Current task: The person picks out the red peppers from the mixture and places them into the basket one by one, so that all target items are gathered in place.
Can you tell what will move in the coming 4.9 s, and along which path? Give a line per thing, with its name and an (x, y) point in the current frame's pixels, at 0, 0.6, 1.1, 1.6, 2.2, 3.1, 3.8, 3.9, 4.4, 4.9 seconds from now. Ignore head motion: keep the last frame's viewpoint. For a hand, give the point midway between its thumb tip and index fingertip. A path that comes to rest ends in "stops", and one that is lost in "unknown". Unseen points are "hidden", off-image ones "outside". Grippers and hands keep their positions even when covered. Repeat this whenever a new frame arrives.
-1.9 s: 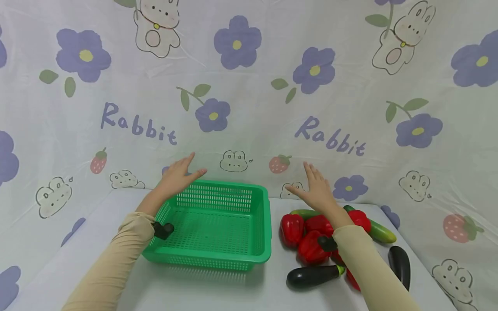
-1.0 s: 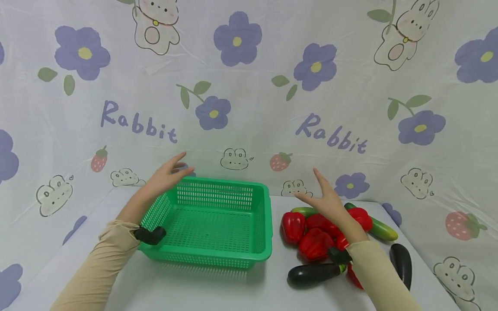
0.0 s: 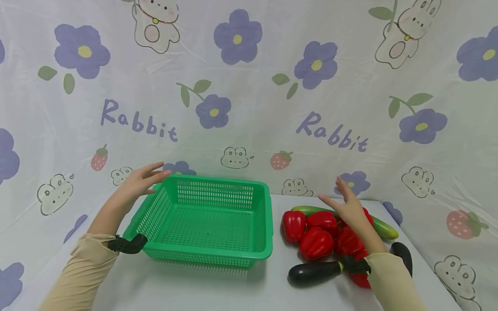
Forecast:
left hand: (179, 166) (163, 175) (153, 184) (152, 193) (154, 202) (151, 208) stops
right hand: (327, 183) (340, 186) (351, 189) (358, 194) (359, 199) (355, 204) (354, 208) stops

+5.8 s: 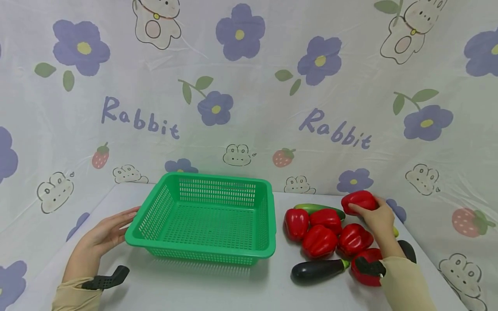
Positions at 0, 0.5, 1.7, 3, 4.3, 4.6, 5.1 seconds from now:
red bell pepper: (359, 203) (347, 193) (305, 177) (265, 178) (246, 193) (245, 196) (244, 200)
right hand: (359, 196) (347, 187) (308, 173) (271, 172) (251, 184) (250, 188) (249, 191)

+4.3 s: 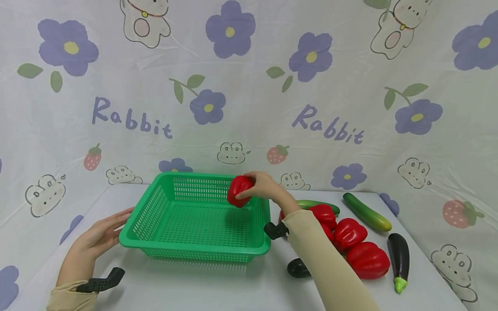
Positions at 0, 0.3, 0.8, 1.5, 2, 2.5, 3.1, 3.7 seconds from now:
red bell pepper: (240, 191) (239, 194) (239, 199) (237, 201) (238, 204) (239, 206) stops
right hand: (246, 182) (244, 186) (243, 189) (242, 191) (241, 196) stops

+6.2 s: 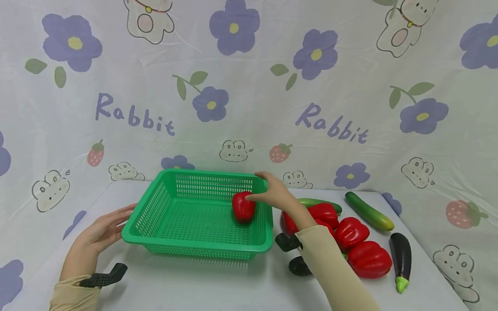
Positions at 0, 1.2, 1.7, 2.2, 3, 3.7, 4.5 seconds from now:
right hand: (255, 182) (284, 187) (299, 191) (314, 198) (329, 205) (340, 214) (344, 218)

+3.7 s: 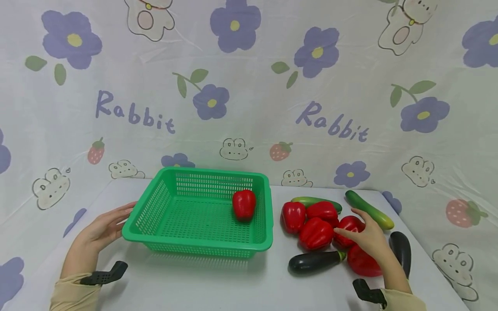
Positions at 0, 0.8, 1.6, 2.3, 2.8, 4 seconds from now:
red bell pepper: (349, 231) (349, 231) (349, 230) (350, 228) (352, 222) (337, 203)
right hand: (340, 212) (344, 217) (345, 220) (346, 217) (348, 212) (334, 195)

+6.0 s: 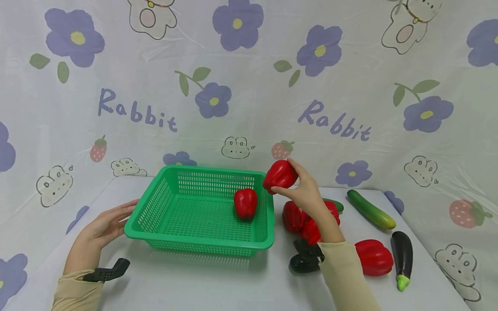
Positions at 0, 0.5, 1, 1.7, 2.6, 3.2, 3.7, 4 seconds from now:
red bell pepper: (280, 176) (266, 175) (256, 173) (243, 171) (231, 176) (228, 182) (225, 187) (223, 189)
right hand: (283, 172) (270, 170) (260, 168) (248, 167) (236, 171) (233, 176) (229, 180) (227, 182)

